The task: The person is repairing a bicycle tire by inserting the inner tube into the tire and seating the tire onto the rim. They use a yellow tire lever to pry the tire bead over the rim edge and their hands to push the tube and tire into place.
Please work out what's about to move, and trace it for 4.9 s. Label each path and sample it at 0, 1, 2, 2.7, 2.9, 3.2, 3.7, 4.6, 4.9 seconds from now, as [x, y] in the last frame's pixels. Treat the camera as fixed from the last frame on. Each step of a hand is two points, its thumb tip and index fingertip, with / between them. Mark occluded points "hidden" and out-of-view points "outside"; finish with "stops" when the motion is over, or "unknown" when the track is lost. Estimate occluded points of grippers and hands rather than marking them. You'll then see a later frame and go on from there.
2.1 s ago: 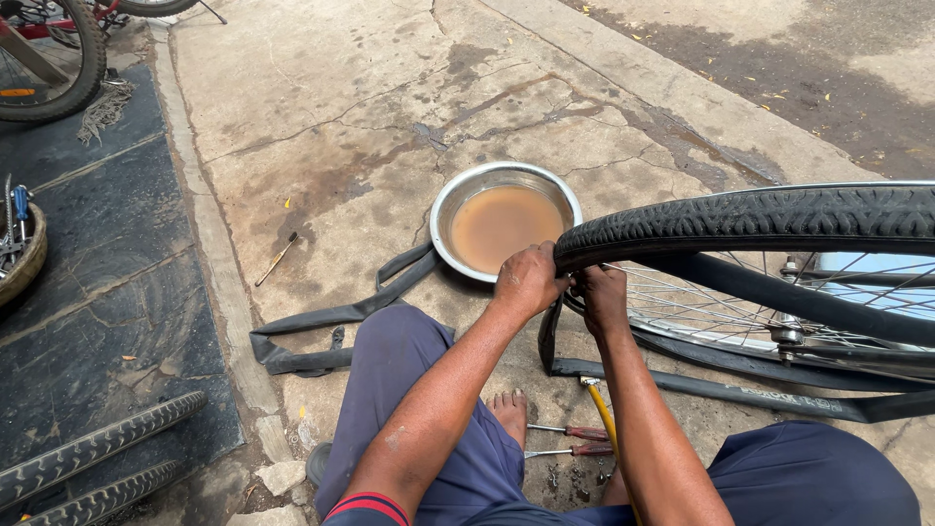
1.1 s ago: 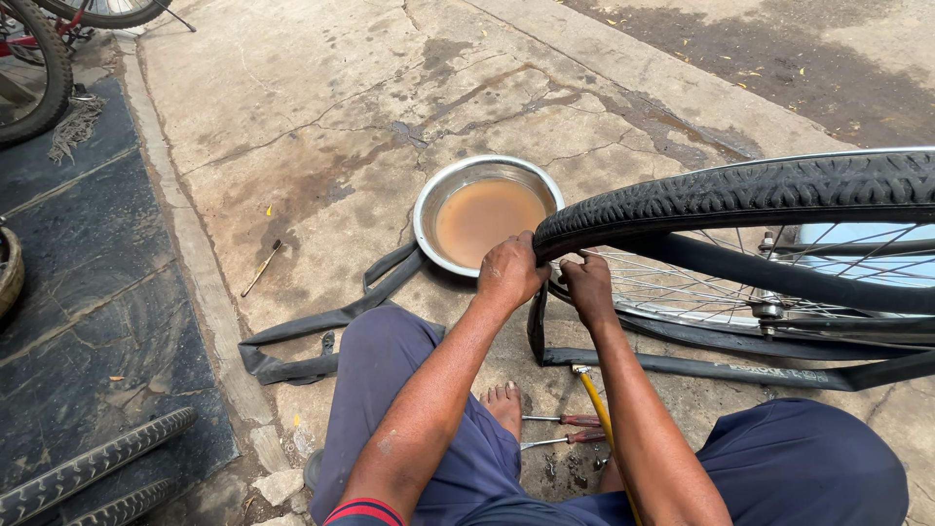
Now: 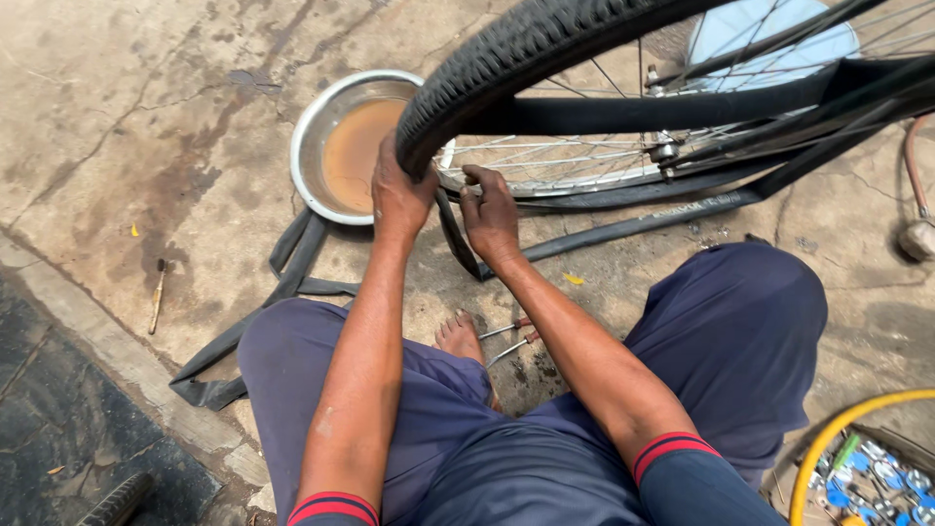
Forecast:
bicycle front wheel with black tire: [650, 117] [631, 105] [636, 117] [635, 114] [639, 110] [632, 112] [646, 108] [668, 107] [660, 120]
black inner tube: [628, 228] [616, 229] [623, 232] [621, 228] [620, 232] [617, 230] [652, 226] [613, 229] [623, 243]
left hand: [431, 169]/[400, 128] [431, 141]/[408, 129] [433, 141]/[414, 124] [430, 141]/[414, 122] [431, 142]/[413, 120] [438, 146]/[411, 121] [431, 165]/[408, 145] [493, 27]/outside [473, 57]/[416, 7]
right hand: [464, 195]/[470, 170] [482, 205]/[487, 192] [495, 216]/[510, 197] [479, 218]/[488, 202] [460, 225]/[474, 216] [459, 226]/[470, 200] [600, 193]/[600, 208] [624, 175]/[627, 193] [640, 185]/[639, 198]

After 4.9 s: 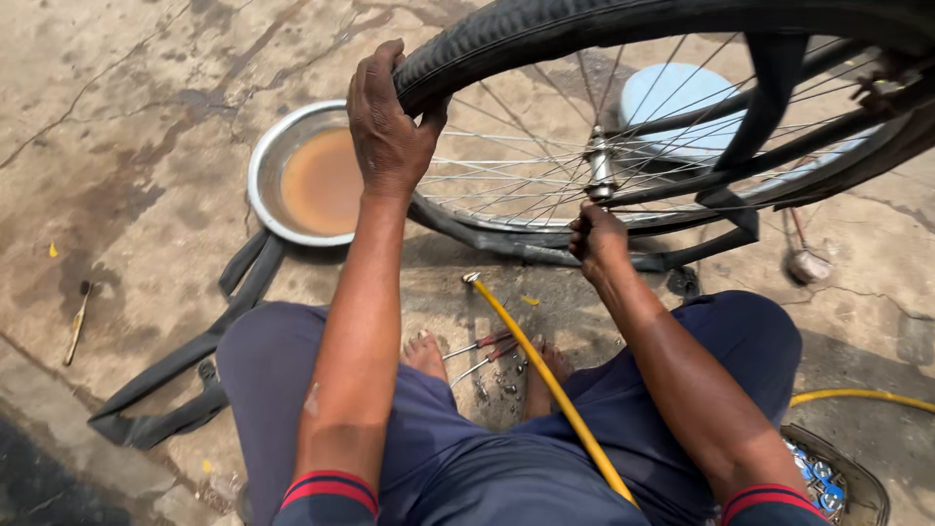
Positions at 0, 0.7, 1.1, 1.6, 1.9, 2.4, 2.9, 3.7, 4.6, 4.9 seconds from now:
bicycle front wheel with black tire: [599, 146] [582, 166] [575, 157] [574, 157] [566, 152] [578, 159] [574, 167] [560, 139] [560, 144] [567, 142]
black inner tube: [570, 257] [568, 264] [578, 262] [561, 255] [552, 242] [570, 263] [587, 272] [540, 202] [563, 235] [565, 239]
left hand: [442, 96]/[395, 54] [392, 189]/[373, 189] [389, 206]/[370, 186] [395, 206]/[375, 184] [359, 195]/[372, 170] [360, 196]/[372, 176] [363, 203]/[375, 181] [391, 198]/[368, 186] [402, 202]/[388, 198] [403, 202]/[385, 195]
right hand: [579, 207]/[579, 218] [428, 266]/[456, 236] [430, 269]/[433, 248] [396, 242]/[385, 221] [401, 211]/[384, 183] [403, 245]/[393, 219] [463, 280]/[456, 251] [547, 132]/[604, 71] [567, 68]/[722, 28] [575, 65]/[727, 33]

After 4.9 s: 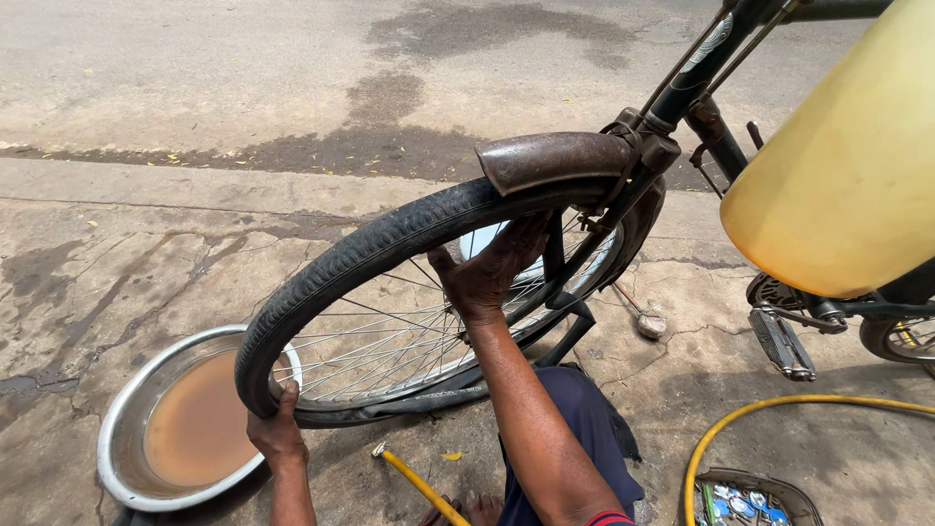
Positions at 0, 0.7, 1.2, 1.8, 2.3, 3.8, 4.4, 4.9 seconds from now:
bicycle front wheel with black tire: [446, 292] [478, 293] [478, 295] [469, 295] [478, 299] [454, 306] stops
black inner tube: [453, 399] [466, 390] [473, 389] [465, 391] [467, 379] [461, 399] [448, 401] [459, 391]
left hand: [295, 386]/[274, 383] [319, 362]/[293, 371] [317, 366]/[280, 355] [316, 373]/[293, 360] [325, 338]/[290, 328] [284, 370]/[255, 367] [277, 378]/[206, 361] [273, 375]/[251, 365]
right hand: [424, 246]/[527, 212] [500, 222]/[592, 202] [488, 226]/[579, 204] [482, 227]/[568, 193] [557, 240]/[585, 220] [562, 216]/[556, 215] [475, 257]/[539, 225] [495, 238]/[545, 216]

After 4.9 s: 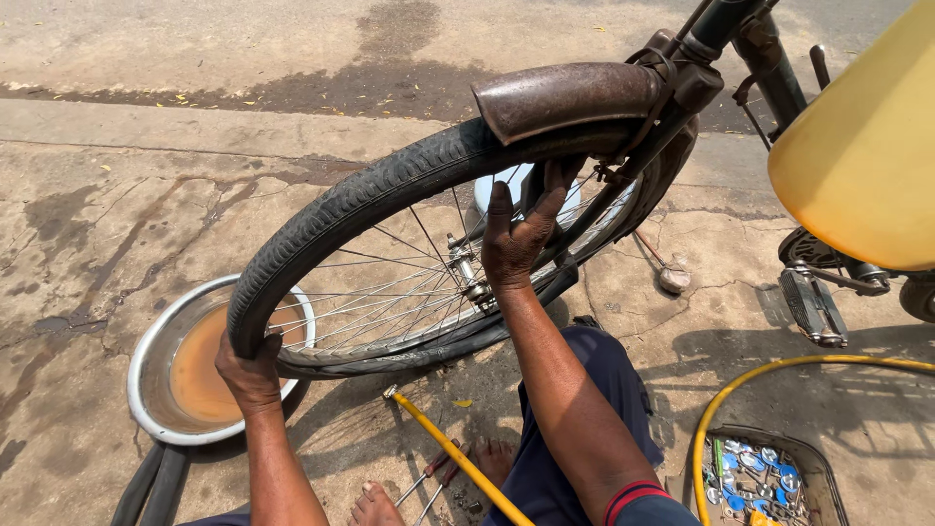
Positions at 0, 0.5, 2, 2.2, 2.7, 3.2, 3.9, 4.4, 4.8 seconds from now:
bicycle front wheel with black tire: [460, 260] [467, 262] [441, 261] [438, 255] [482, 253] [478, 245] [452, 282] [465, 265] [464, 260]
black inner tube: [460, 348] [471, 345] [485, 353] [472, 349] [466, 343] [460, 344] [446, 387] [455, 360] [457, 359]
left hand: [279, 330]/[257, 321] [291, 329]/[265, 323] [327, 310]/[297, 307] [324, 311]/[293, 310] [333, 311]/[292, 306] [300, 339]/[288, 313] [324, 315]/[273, 294] [305, 310]/[254, 307] [302, 327]/[260, 308]
right hand: [498, 187]/[553, 161] [512, 190]/[568, 163] [499, 181]/[581, 145] [491, 192]/[559, 154] [546, 184]/[597, 156] [539, 184]/[602, 155] [465, 279]/[468, 275] [345, 423]/[359, 371] [345, 393]/[346, 361]

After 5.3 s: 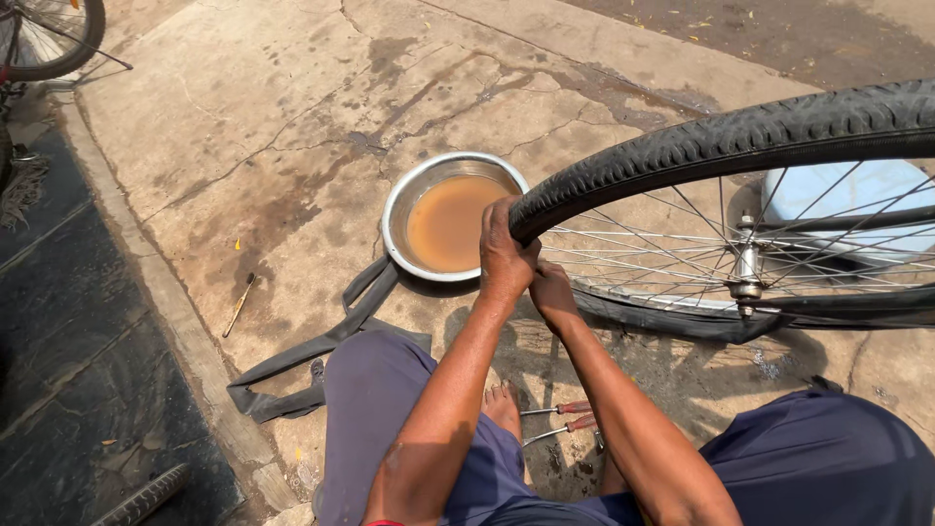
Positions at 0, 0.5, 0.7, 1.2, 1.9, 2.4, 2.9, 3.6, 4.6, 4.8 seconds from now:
bicycle front wheel with black tire: [742, 234] [736, 237] [749, 236] [726, 252] [740, 229] [743, 234] [742, 223] [746, 213] [770, 233] [776, 238]
black inner tube: [657, 321] [697, 341] [678, 346] [679, 331] [679, 331] [679, 331] [679, 331] [665, 299] [670, 346] [680, 321]
left hand: [530, 238]/[516, 198] [530, 242]/[517, 192] [546, 233]/[526, 179] [711, 156]/[649, 130] [598, 156]/[554, 159] [528, 192]/[524, 190] [517, 215]/[521, 213] [489, 213]/[501, 184] unknown
right hand: [525, 280]/[520, 276] [571, 241]/[558, 220] [631, 222]/[622, 202] [705, 101]/[806, 71] [685, 115]/[754, 65] [693, 122]/[749, 73] [716, 140]/[754, 101] [720, 279]/[712, 287] [711, 270]/[712, 283] [719, 276]/[716, 288]

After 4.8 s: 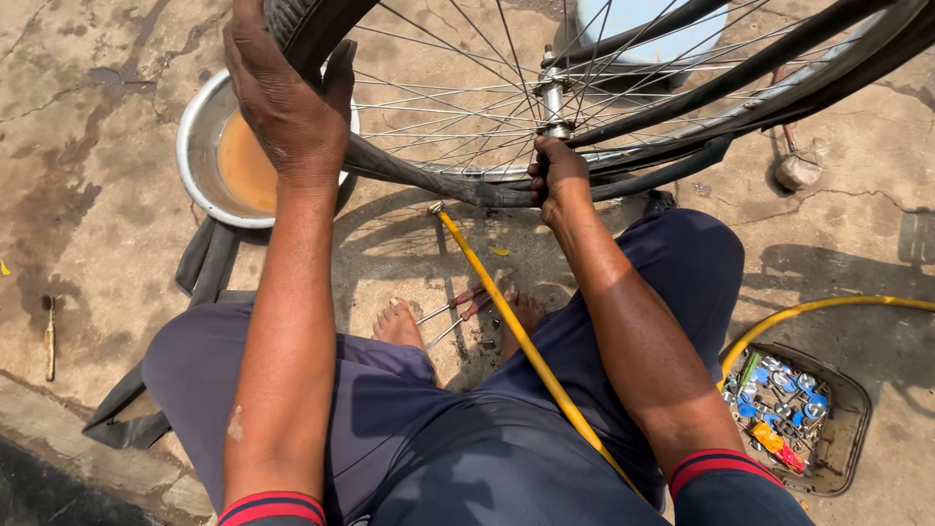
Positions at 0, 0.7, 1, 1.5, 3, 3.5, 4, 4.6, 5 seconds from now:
bicycle front wheel with black tire: [552, 88] [524, 93] [540, 106] [496, 110] hidden hidden hidden [563, 76] [570, 71]
black inner tube: [519, 194] [532, 214] [555, 207] [555, 205] [496, 262] [496, 262] [496, 262] [552, 188] [540, 183]
left hand: [349, 41]/outside [330, 62]/[264, 40] [367, 99]/[300, 30] [329, 88]/[282, 34] unknown
right hand: [541, 139]/[541, 152] [444, 223]/[460, 189] [383, 162]/[387, 154] [371, 173]/[367, 151] unknown

